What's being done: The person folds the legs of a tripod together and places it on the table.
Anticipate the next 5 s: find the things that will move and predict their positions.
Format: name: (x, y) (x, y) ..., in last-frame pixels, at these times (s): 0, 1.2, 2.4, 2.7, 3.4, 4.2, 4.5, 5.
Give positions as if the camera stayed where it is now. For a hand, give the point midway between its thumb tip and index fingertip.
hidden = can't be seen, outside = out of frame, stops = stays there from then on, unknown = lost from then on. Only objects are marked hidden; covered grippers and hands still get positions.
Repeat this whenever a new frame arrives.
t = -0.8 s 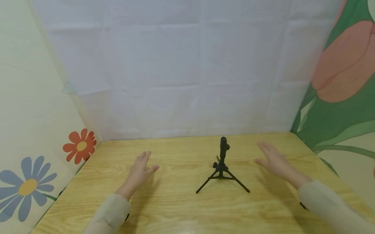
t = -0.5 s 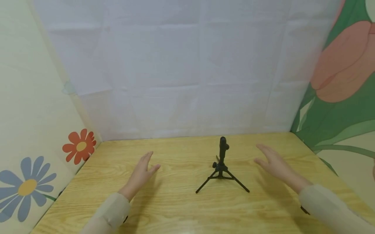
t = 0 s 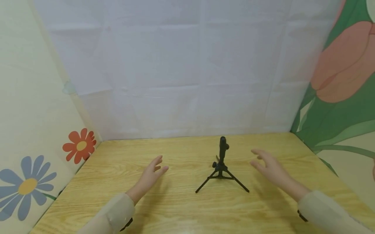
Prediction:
left hand: (158, 161) (178, 161) (197, 158) (200, 156) (207, 150) (215, 141) (217, 139) (222, 141)
right hand: (244, 155) (234, 169) (226, 176) (226, 176) stops

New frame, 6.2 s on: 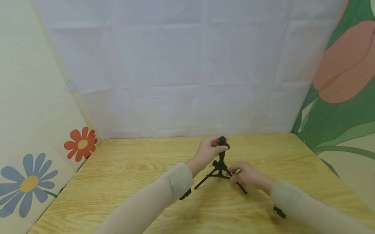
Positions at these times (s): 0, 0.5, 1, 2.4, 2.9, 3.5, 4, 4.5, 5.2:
left hand: (221, 142) (220, 141) (220, 141) (217, 141) (217, 140) stops

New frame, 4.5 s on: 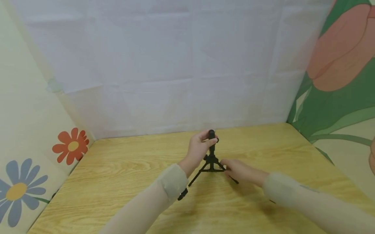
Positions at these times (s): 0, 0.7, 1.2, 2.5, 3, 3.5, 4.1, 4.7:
black mini tripod: (212, 158) (212, 156) (211, 154) (210, 154) (207, 154) (204, 152) (205, 157) (205, 161)
left hand: (211, 136) (210, 136) (209, 134) (207, 137) (203, 137) (193, 138) (182, 150) (181, 160)
right hand: (215, 171) (214, 169) (212, 166) (208, 166) (207, 169) (210, 165) (218, 161) (220, 160)

